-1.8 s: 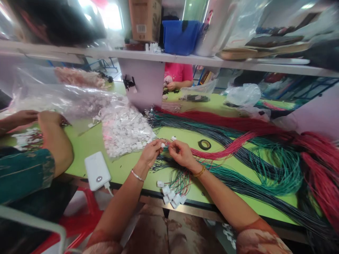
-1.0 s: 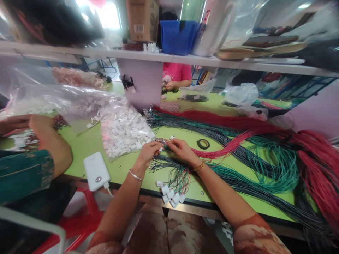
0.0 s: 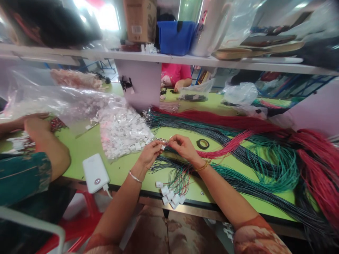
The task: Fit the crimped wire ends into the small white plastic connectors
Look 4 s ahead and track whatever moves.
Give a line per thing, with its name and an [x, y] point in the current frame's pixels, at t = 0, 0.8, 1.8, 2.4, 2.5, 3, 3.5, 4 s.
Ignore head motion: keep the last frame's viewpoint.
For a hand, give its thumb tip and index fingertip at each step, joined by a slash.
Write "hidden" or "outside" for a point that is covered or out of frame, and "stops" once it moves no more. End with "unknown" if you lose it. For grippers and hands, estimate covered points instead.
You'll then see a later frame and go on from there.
right hand: [169, 143]/[170, 145] [171, 146]/[173, 149] [171, 146]/[173, 149] [166, 148]/[168, 151] [165, 148]/[168, 152] [177, 143]/[177, 145] [180, 140]/[180, 143] [169, 140]/[170, 141]

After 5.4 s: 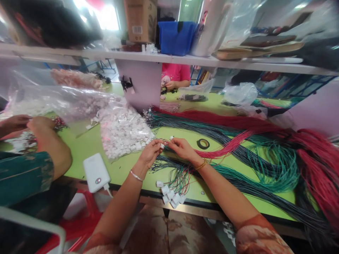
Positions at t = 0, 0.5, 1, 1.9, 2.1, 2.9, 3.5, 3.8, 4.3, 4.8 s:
small white plastic connector: hidden hidden hidden hidden [145, 139] [159, 144] [161, 147] [160, 152] [160, 150] [161, 145]
left hand: [164, 144]/[163, 144] [167, 147]/[166, 146] [169, 147]/[168, 147] [144, 147]/[145, 147] [145, 142]/[146, 138] [161, 144]/[160, 143] [165, 146]/[162, 146] [163, 150]/[160, 151] [163, 148]/[161, 149] [162, 144]/[160, 144]
right hand: [168, 144]/[172, 149] [167, 148]/[172, 153] [169, 147]/[172, 152] [164, 155]/[164, 157] [166, 155]/[167, 158] [166, 147]/[170, 151] [165, 150]/[168, 153] [164, 151]/[167, 155] [166, 146]/[168, 149] [169, 148]/[170, 151]

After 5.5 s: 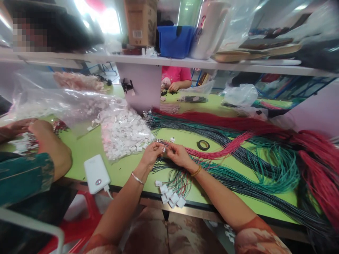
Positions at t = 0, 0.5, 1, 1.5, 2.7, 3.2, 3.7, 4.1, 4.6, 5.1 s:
small white plastic connector: hidden hidden hidden hidden hidden hidden [148, 138] [159, 145] [161, 147] [162, 148]
left hand: [166, 148]/[163, 148] [163, 147]/[161, 147] [163, 147]/[160, 147] [164, 147]/[162, 147] [177, 187]/[182, 183] [145, 149]/[148, 145] [150, 139]/[149, 137] [159, 144]/[160, 142] [162, 147]/[160, 145] [164, 147]/[162, 146]
right hand: [166, 151]/[169, 155] [174, 144]/[174, 147] [165, 139]/[165, 140] [170, 150]/[171, 151] [166, 159]/[166, 160] [165, 157]/[165, 158] [164, 153]/[165, 156] [164, 150]/[166, 153] [166, 150]/[168, 153] [163, 148]/[167, 152]

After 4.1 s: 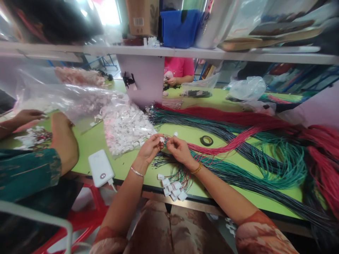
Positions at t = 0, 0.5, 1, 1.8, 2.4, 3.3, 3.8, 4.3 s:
small white plastic connector: [162, 140] [164, 142] [164, 143] [160, 148] [163, 146] [164, 144] stops
left hand: [162, 139]/[162, 137] [165, 141]/[163, 140] [167, 141]/[164, 141] [164, 144]/[163, 145] [166, 144]/[165, 146] [167, 142]/[166, 143] [164, 140]/[163, 140] [166, 141]/[164, 141]
right hand: [167, 145]/[168, 147] [168, 145]/[170, 148] [166, 143]/[169, 147] [175, 143]/[174, 144] [178, 140]/[177, 142] [170, 136]/[170, 138] [169, 142]/[172, 146] [168, 144]/[170, 147]

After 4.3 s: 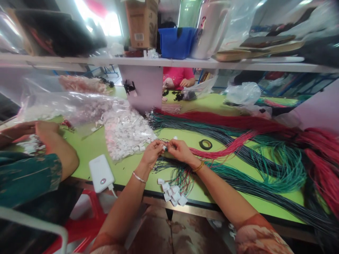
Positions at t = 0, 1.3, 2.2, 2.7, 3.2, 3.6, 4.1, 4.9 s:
small white plastic connector: [164, 147] [164, 149] [164, 148] [164, 147] [165, 146] [165, 147] [182, 167] hidden
thin red crimped wire: hidden [178, 144] [179, 139] [169, 142] [169, 144] [169, 145] hidden hidden
left hand: [166, 145]/[164, 145] [167, 146]/[166, 148] [167, 146]/[165, 147] [166, 145]/[164, 144] [167, 144]/[168, 144] [167, 144]/[167, 142] [187, 172]/[190, 171] [142, 150]/[146, 147]
right hand: [168, 148]/[170, 151] [180, 143]/[183, 147] [180, 139]/[181, 142] [170, 142]/[172, 145] [169, 146]/[174, 150] [168, 146]/[172, 150] [172, 146]/[174, 148] [172, 157]/[173, 159]

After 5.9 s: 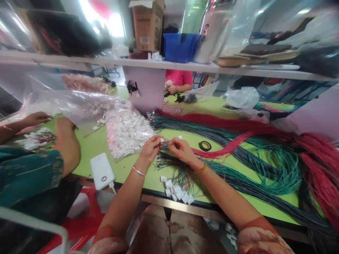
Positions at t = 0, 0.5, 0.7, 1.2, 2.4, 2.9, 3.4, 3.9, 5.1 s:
small white plastic connector: [162, 140] [168, 145] [167, 144] [162, 150] [166, 149] [166, 145] [167, 146] [167, 146] [170, 154]
thin green crimped wire: hidden hidden hidden [172, 146] [178, 139] [173, 143] [171, 146] [171, 145] hidden
left hand: [162, 139]/[162, 138] [169, 144]/[169, 142] [169, 143]/[169, 142] [165, 149]/[166, 149] [169, 146]/[168, 145] [168, 144]/[167, 143] [169, 145]/[168, 143] [169, 145]/[169, 143] [173, 153]/[173, 153]
right hand: [168, 147]/[170, 149] [170, 144]/[173, 149] [169, 145]/[172, 150] [174, 147]/[174, 147] [179, 139]/[180, 141] [173, 145]/[174, 148] [172, 148]/[172, 151] [171, 148]/[172, 152] [184, 144]/[184, 147]

